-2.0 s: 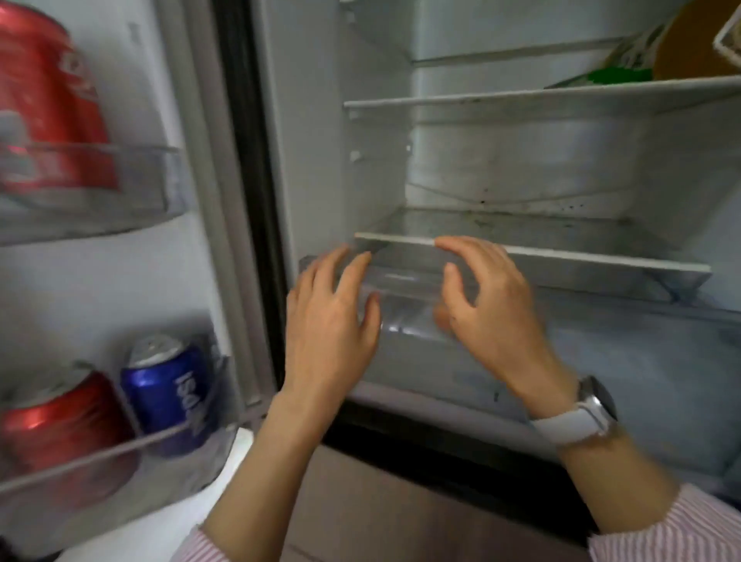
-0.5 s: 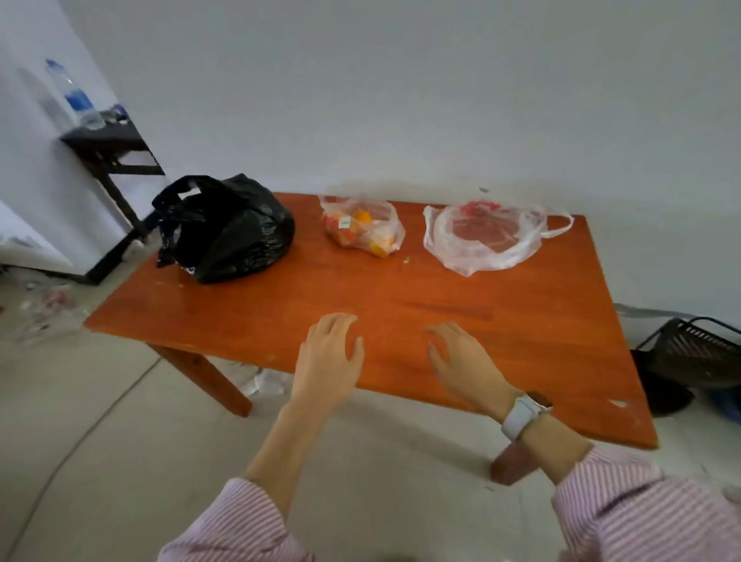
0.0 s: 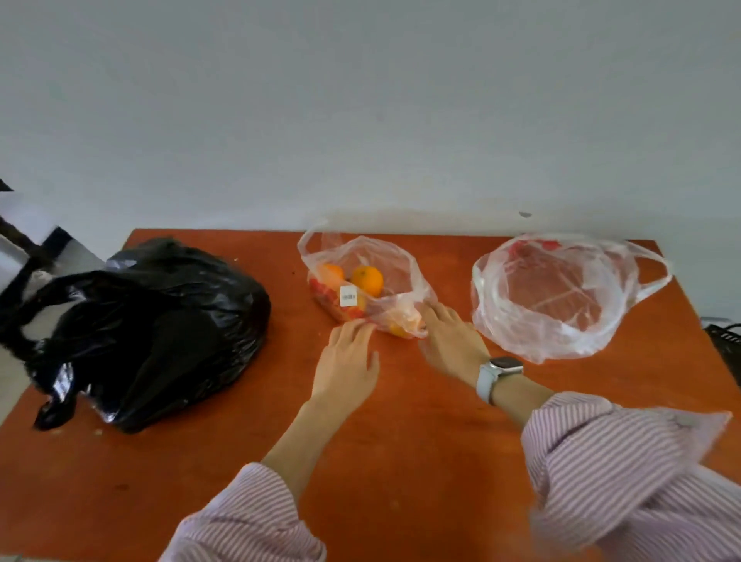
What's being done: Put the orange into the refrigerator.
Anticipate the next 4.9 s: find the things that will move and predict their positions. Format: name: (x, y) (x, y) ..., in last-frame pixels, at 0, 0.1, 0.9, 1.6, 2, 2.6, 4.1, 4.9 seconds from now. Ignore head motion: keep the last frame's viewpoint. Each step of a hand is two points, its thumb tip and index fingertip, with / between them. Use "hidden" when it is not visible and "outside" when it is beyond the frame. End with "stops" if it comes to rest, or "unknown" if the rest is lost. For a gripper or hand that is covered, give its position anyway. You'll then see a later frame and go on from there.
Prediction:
yellowish orange: (351, 304) (351, 303) (349, 296) (370, 329) outside hidden hidden hidden
orange: (402, 323) (402, 323) (400, 312) (434, 349) outside hidden hidden hidden
left hand: (374, 345)/(371, 315) (369, 322)/(368, 286) (359, 303)/(343, 284) (383, 353)/(366, 307) outside/(648, 535) unknown
right hand: (426, 337)/(418, 300) (413, 324)/(404, 283) (396, 312)/(406, 291) (414, 363)/(444, 319) outside unknown

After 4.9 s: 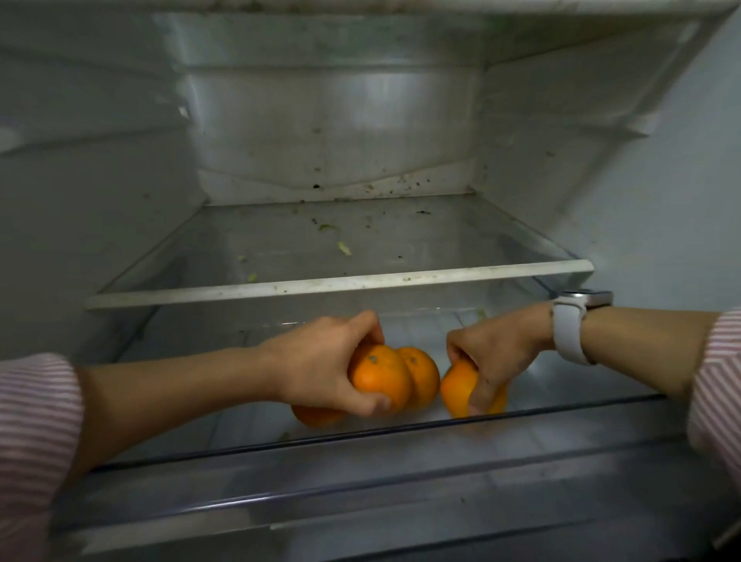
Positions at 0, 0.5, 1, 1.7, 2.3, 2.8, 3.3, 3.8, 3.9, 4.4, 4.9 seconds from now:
yellowish orange: (380, 378) (377, 396) (358, 379) (348, 399) stops
orange: (471, 388) (473, 389) (450, 378) (457, 386) stops
left hand: (395, 409)/(383, 344) (389, 420)/(384, 358) (376, 393)/(350, 356) (323, 294)/(287, 226) unknown
right hand: (463, 408)/(453, 365) (463, 406)/(451, 364) (447, 385)/(435, 350) (443, 248)/(411, 214) unknown

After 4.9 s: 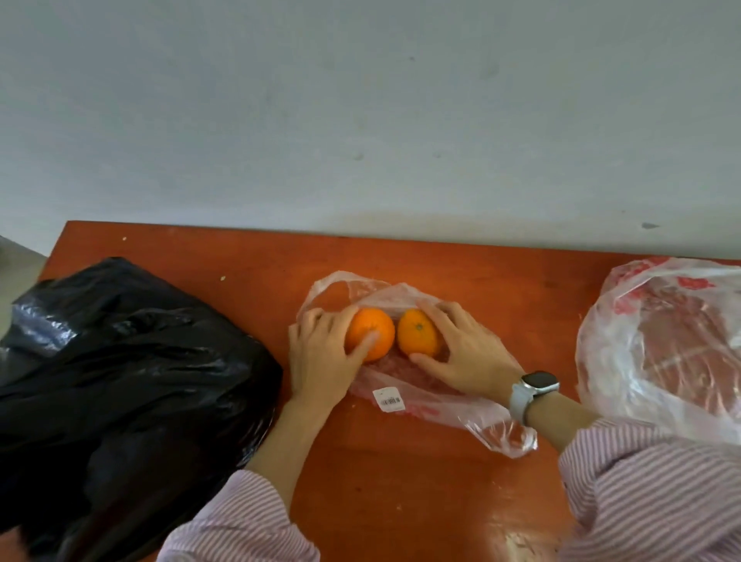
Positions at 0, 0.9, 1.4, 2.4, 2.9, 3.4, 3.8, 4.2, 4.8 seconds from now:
bright orange: (370, 333) outside outside hidden hidden hidden hidden hidden hidden
orange: (419, 333) (584, 469) outside hidden hidden hidden hidden hidden hidden
right hand: (410, 351)/(417, 297) (570, 511)/(615, 437) outside unknown

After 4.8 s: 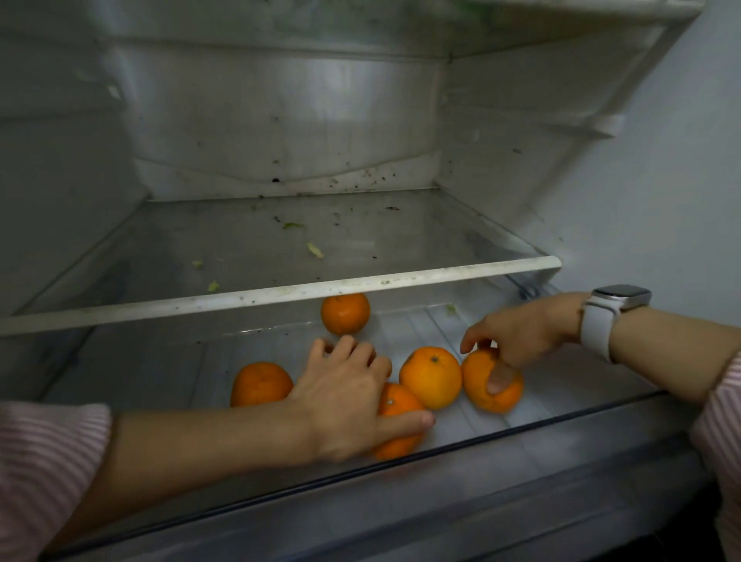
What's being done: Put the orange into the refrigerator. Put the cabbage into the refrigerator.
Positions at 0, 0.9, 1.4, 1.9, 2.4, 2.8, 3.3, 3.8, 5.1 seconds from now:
bright orange: (396, 419) (356, 327) (356, 327) (356, 327) (356, 327) hidden hidden hidden hidden
orange: (492, 380) (536, 470) (536, 470) (536, 470) (536, 470) hidden hidden hidden hidden
clear fridge drawer: (382, 498) outside (361, 399) (359, 385) outside hidden hidden hidden hidden
left hand: (431, 414)/(394, 369) outside/(399, 463) (347, 361)/(342, 319) (336, 343)/(331, 278) outside unknown
right hand: (483, 391)/(455, 349) (549, 514)/(511, 425) (439, 340)/(426, 302) (434, 336)/(420, 285) outside unknown

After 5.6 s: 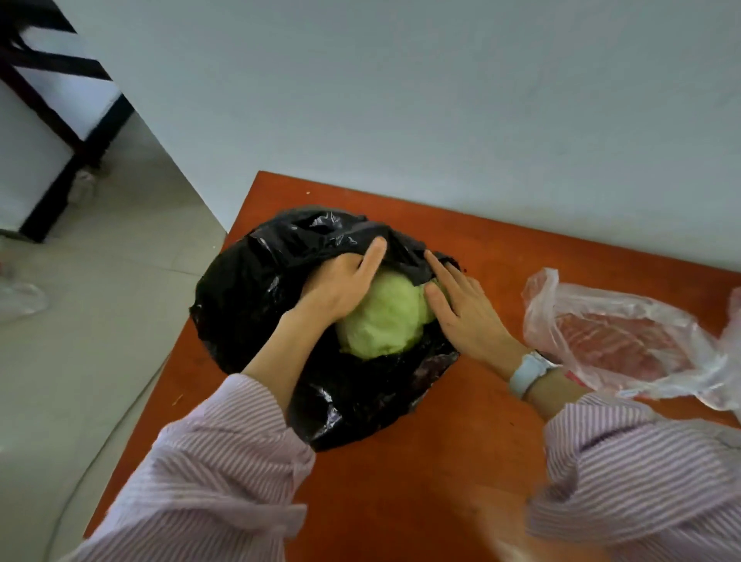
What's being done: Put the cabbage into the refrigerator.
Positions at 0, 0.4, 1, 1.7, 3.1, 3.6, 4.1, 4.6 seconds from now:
black plastic bag: (318, 324) (311, 321) (320, 326) (302, 318) (308, 330) (308, 330) (308, 330) hidden
green cabbage: (386, 313) (386, 313) (396, 315) (397, 319) (439, 355) (569, 446) outside hidden
left hand: (380, 240)/(370, 287) (408, 252)/(403, 253) (353, 267)/(363, 269) (399, 393)/(349, 310) (431, 332)/(399, 293) (632, 477)/(516, 336) outside unknown
right hand: (423, 285)/(422, 251) (434, 263)/(432, 238) (451, 303)/(437, 284) (431, 387)/(457, 323) (468, 358)/(484, 312) (720, 538)/(638, 380) outside unknown

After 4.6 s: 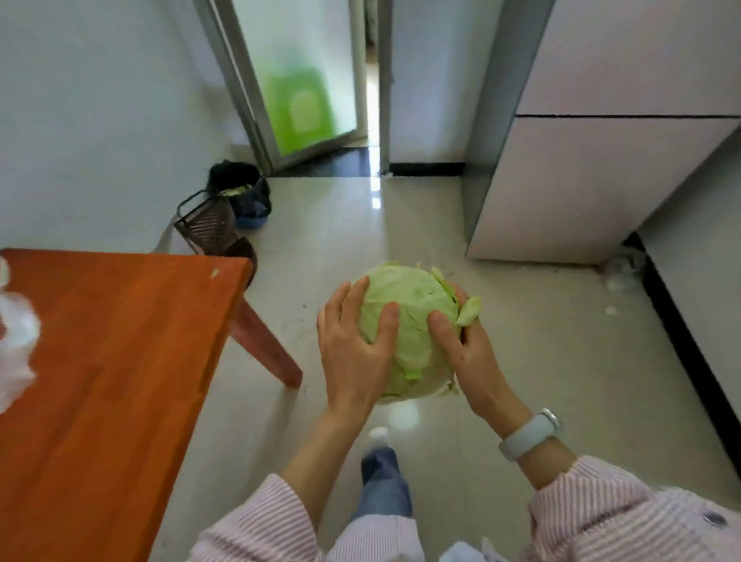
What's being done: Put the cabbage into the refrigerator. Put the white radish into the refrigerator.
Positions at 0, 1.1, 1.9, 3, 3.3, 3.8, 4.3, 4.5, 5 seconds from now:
green cabbage: (409, 331) outside outside outside outside outside outside hidden hidden
left hand: (394, 306)/(370, 277) outside outside outside outside outside outside (632, 114)/(614, 105) (523, 300)/(494, 305)
right hand: (430, 312)/(437, 275) outside outside outside outside outside outside (680, 81)/(657, 83) (530, 240)/(507, 239)

